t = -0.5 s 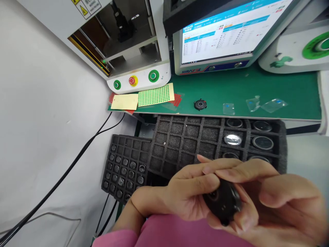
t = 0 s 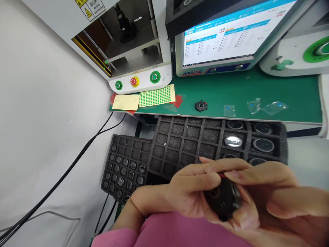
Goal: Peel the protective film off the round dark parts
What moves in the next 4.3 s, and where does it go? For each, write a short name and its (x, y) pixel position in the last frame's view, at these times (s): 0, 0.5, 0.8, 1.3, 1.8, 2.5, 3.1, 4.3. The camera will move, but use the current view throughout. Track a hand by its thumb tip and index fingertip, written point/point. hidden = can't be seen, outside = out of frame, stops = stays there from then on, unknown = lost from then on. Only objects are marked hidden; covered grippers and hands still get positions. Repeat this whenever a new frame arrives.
round black smartwatch with display: (222, 198) (216, 190) (213, 185) (225, 164) (253, 144) (275, 107) (245, 102) (206, 149)
round black watch body: (201, 106) (201, 106) (201, 106) (201, 106) (201, 106) (203, 100) (196, 93) (199, 94)
left hand: (212, 175)/(250, 190) (199, 161)/(225, 193) (203, 160)/(228, 188) (229, 146)/(236, 163) (239, 121)/(248, 140) (206, 102)/(205, 96) (203, 88)/(200, 88) (200, 139)/(223, 140)

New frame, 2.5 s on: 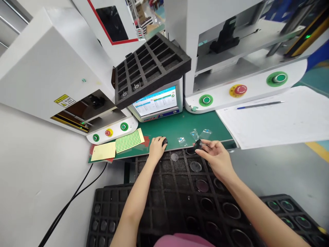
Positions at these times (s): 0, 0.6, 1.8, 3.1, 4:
round black smartwatch with display: (198, 145) (180, 146) (157, 198) (161, 202) (164, 194)
round black watch body: (164, 141) (157, 137) (154, 142) stops
left hand: (167, 142)/(165, 138) (160, 133)/(160, 132) (150, 190)/(169, 184) (159, 196)/(174, 187) (168, 196)/(168, 193)
right hand: (197, 149)/(211, 149) (176, 151)/(185, 145) (169, 199)/(167, 205) (171, 218)/(162, 218) (169, 196)/(164, 197)

